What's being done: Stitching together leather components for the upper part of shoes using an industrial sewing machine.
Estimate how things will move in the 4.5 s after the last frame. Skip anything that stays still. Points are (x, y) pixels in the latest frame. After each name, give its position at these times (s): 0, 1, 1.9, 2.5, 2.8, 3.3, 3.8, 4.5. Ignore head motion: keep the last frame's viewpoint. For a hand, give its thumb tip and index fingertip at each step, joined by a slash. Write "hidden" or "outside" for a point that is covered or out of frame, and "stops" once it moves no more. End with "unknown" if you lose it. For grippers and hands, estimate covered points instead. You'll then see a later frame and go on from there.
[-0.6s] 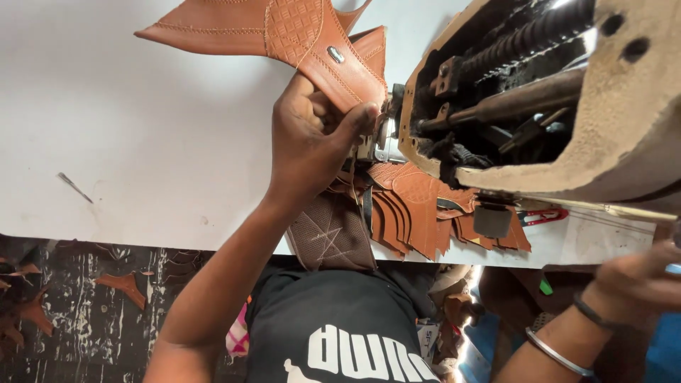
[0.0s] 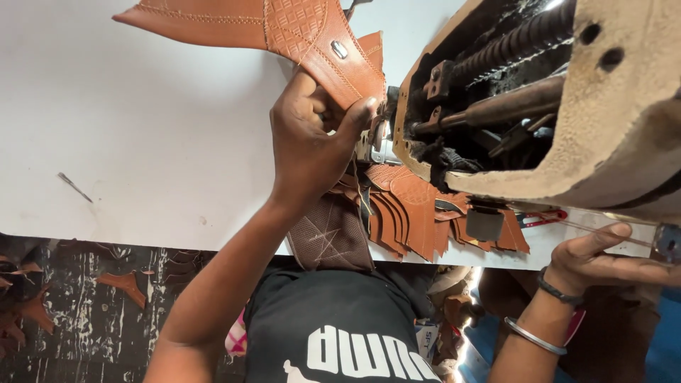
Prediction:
brown leather shoe upper with metal badge: (298, 32) (297, 42) (297, 50) (282, 158) (316, 189) (348, 172) (360, 174) (364, 122)
left hand: (369, 101)/(348, 72) (366, 110)/(349, 80) (365, 118)/(356, 110) (340, 147)/(352, 147) (410, 260)/(421, 270) (364, 188)/(365, 190) (356, 149)/(353, 155) (367, 95)/(361, 100)
right hand: (614, 235)/outside (616, 233)/outside (659, 279)/outside (318, 257)/(310, 236) (326, 296)/(319, 215) (364, 216)/(362, 221) (339, 213)/(341, 212) (357, 182)/(353, 172)

